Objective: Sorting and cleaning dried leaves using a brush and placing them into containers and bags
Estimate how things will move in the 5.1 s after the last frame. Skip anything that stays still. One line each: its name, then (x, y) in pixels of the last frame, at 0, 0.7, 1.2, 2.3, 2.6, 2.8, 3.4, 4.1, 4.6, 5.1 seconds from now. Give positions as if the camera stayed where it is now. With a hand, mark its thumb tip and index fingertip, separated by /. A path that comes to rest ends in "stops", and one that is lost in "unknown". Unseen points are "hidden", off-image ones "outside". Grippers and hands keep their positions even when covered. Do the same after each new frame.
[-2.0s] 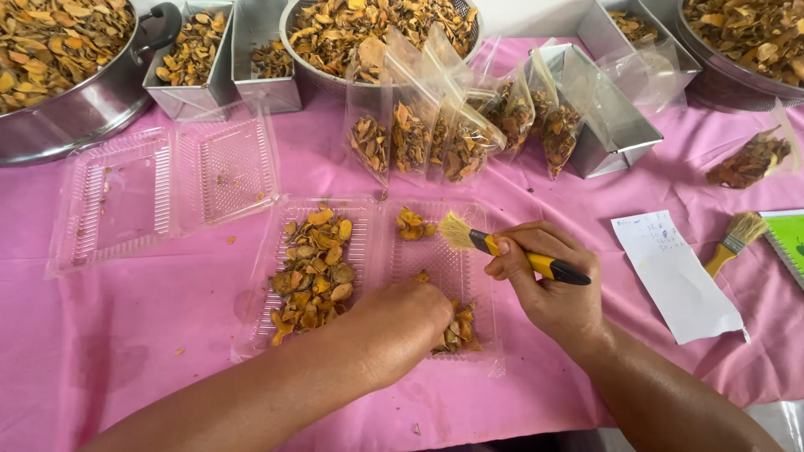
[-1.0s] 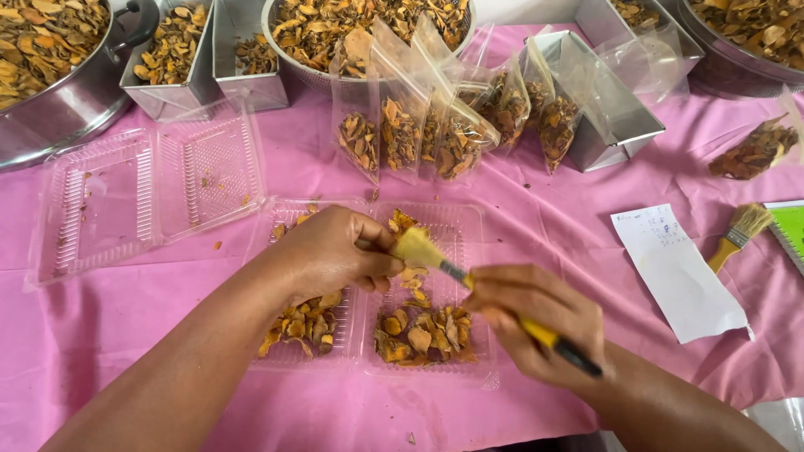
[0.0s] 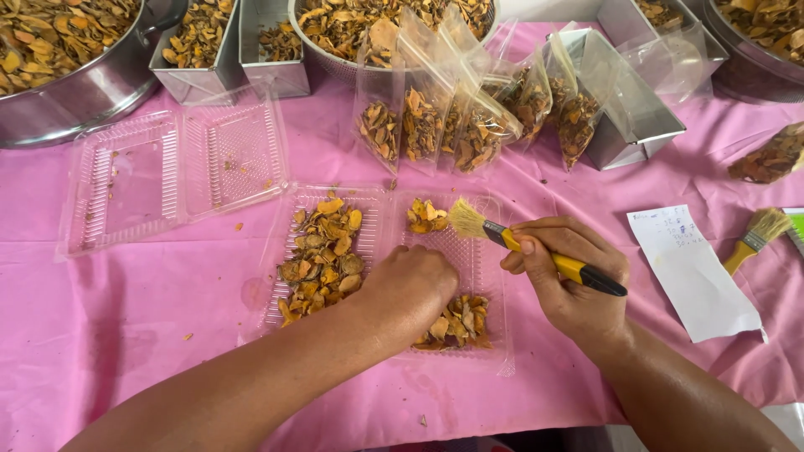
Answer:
yellow paintbrush with black tip: (534, 249) (528, 254) (545, 254) (562, 233) (558, 235) (555, 236) (551, 238) (557, 239) (531, 298) (556, 263)
left hand: (435, 283)/(433, 294) (437, 290)/(435, 295) (443, 267)/(424, 266) (426, 215)/(427, 225) (417, 277)/(428, 297) (429, 327)/(434, 332) (415, 309)/(430, 315) (428, 303)/(446, 315) (421, 248)/(421, 246) (423, 236)/(424, 225)
right hand: (515, 239)/(505, 239) (514, 242)/(504, 245) (547, 242)/(533, 240) (560, 216)/(545, 220) (554, 216)/(537, 218) (549, 219)/(535, 222) (546, 220)/(533, 225) (549, 220)/(536, 225) (522, 286)/(504, 286) (579, 264)/(550, 247)

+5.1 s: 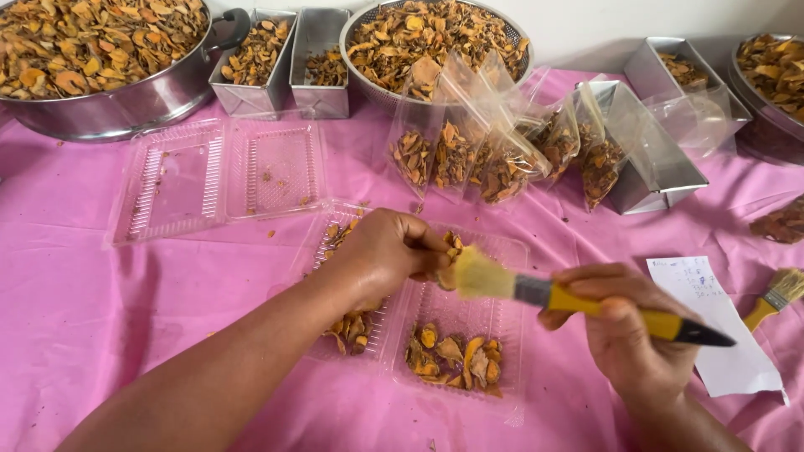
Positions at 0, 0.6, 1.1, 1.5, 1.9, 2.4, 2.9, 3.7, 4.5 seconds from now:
yellow paintbrush with black tip: (584, 303) (619, 283) (600, 287) (599, 289) (595, 291) (590, 291) (595, 293) (600, 268) (579, 272)
small pale dried slice: hidden hidden hidden hidden hidden hidden (468, 348) (471, 273) hidden
left hand: (448, 263)/(450, 252) (464, 256)/(460, 252) (446, 250)/(449, 252) (448, 321)/(450, 328) (487, 403)/(473, 395) (465, 392)/(482, 398) (475, 356)/(465, 347) (461, 276)/(466, 270) (439, 335)/(457, 333)
right hand: (608, 305)/(579, 287) (632, 266)/(614, 267) (600, 267)/(584, 272) (600, 265)/(585, 273) (596, 270)/(580, 276) (587, 270)/(576, 274) (598, 270)/(578, 276) (632, 248)/(600, 253) (569, 251)/(558, 261)

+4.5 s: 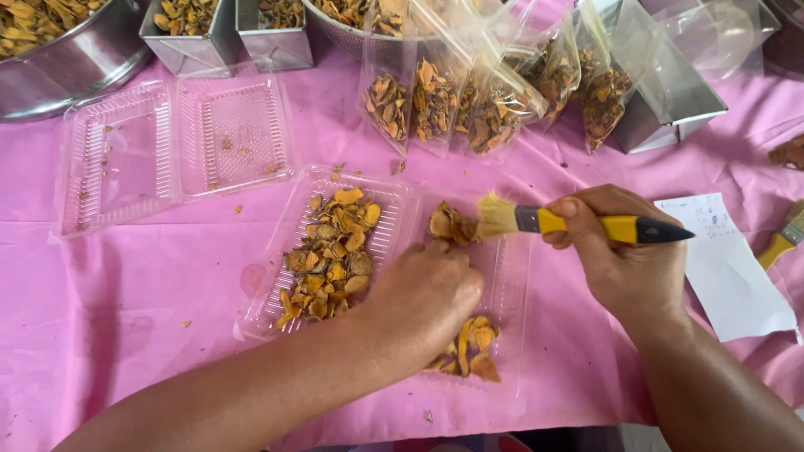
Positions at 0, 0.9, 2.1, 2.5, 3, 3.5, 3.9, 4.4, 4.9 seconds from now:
yellow paintbrush with black tip: (582, 223) (567, 215) (608, 211) (619, 205) (603, 208) (590, 213) (619, 224) (625, 255) (635, 243)
long curved orange dried slice: (464, 344) (464, 344) (464, 344) (464, 344) (474, 327) (485, 310) (494, 296) (489, 286) hidden
left hand: (431, 301)/(450, 298) (491, 326)/(497, 317) (467, 234)/(470, 208) (484, 202)/(508, 189) (493, 340)/(495, 332) (480, 340)/(483, 344) (481, 286)/(501, 264) (475, 251)/(478, 202) (464, 198)/(504, 169)
right hand: (570, 200)/(557, 213) (555, 196)/(548, 203) (608, 191)/(589, 188) (618, 181)/(602, 184) (594, 187)/(585, 196) (581, 190)/(573, 200) (610, 197)/(595, 202) (646, 239)/(606, 236) (627, 220)/(601, 230)

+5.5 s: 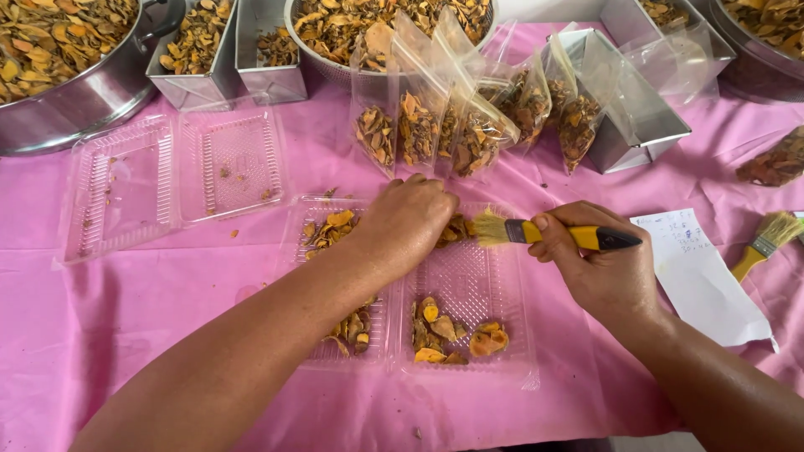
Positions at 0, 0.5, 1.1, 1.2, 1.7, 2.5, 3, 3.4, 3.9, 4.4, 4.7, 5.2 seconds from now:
yellow paintbrush with black tip: (554, 234) (550, 224) (580, 230) (606, 245) (588, 259) (601, 232) (561, 254) (580, 267) (548, 302) (585, 264) (564, 281) (555, 287)
round orange dried slices: (489, 339) (486, 323) (482, 307) (478, 285) (458, 263) hidden hidden hidden hidden hidden hidden hidden
brown dried slice: hidden hidden hidden hidden hidden hidden hidden (453, 294) (430, 248) (460, 202) stops
left hand: (432, 221)/(435, 223) (472, 328)/(484, 329) (490, 310)/(492, 303) (480, 291)/(485, 284) (461, 261)/(460, 256) (444, 248)/(458, 248) (419, 338)/(448, 332) (449, 291)/(452, 306) (443, 252)/(440, 227) (460, 207)/(463, 201) (451, 201)/(465, 201) (455, 208)/(463, 210)
right hand: (541, 220)/(535, 226) (540, 206)/(532, 214) (568, 210)/(552, 219) (599, 226)/(580, 218) (576, 248)/(563, 237) (597, 214)/(582, 213) (548, 238)/(539, 240) (572, 251)/(553, 247) (539, 303)/(527, 289) (577, 252)/(571, 253) (545, 270)/(542, 266) (544, 275)/(534, 271)

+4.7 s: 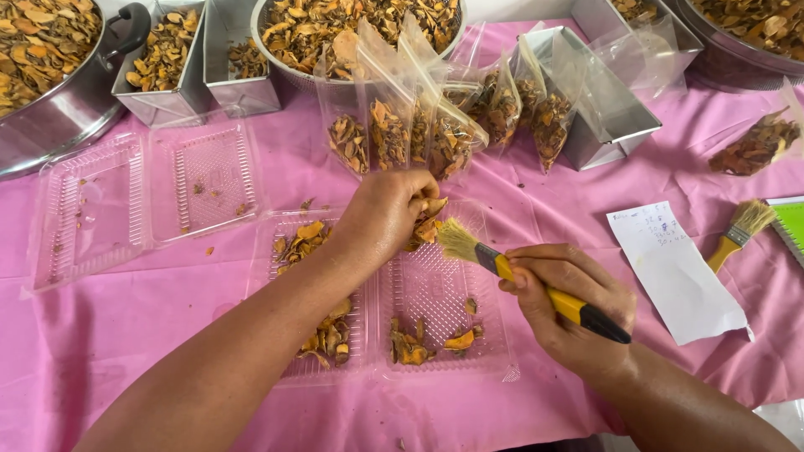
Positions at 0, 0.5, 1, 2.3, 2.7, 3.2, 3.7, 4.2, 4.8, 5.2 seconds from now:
yellow paintbrush with black tip: (533, 284) (524, 290) (523, 294) (552, 282) (556, 345) (593, 260) (579, 268) (572, 268) (582, 326) (583, 345)
left hand: (426, 206)/(440, 205) (432, 212)/(440, 213) (433, 213)/(435, 210) (432, 354)/(455, 345) (422, 296)/(438, 306) (398, 249)/(423, 257) (417, 299)/(411, 321) (402, 380)/(420, 354) (424, 299)/(436, 300) (426, 329)/(434, 324)
right hand: (514, 273)/(512, 269) (514, 278)/(504, 275) (512, 284)/(503, 280) (546, 265)/(537, 275) (545, 345)/(523, 344) (594, 237)/(574, 237) (577, 245)/(564, 252) (566, 242)/(558, 248) (583, 304)/(560, 305) (589, 332)/(559, 322)

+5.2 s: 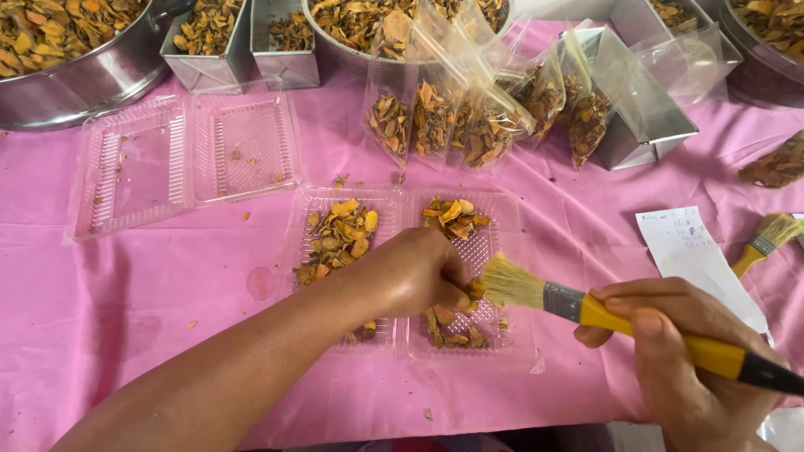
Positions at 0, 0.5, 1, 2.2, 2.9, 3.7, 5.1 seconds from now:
yellow paintbrush with black tip: (634, 325) (623, 316) (643, 310) (629, 295) (623, 291) (570, 338) (618, 275)
left hand: (463, 308)/(470, 304) (471, 286)/(475, 287) (459, 291)/(465, 292) (445, 331)/(443, 343) (427, 343)/(434, 359) (467, 276)/(469, 259) (466, 263)/(460, 174)
right hand: (644, 312)/(609, 304) (634, 309)/(596, 301) (661, 299)/(625, 298) (634, 271)/(609, 275) (626, 268)/(606, 276) (576, 334)/(550, 324) (613, 258)/(578, 256)

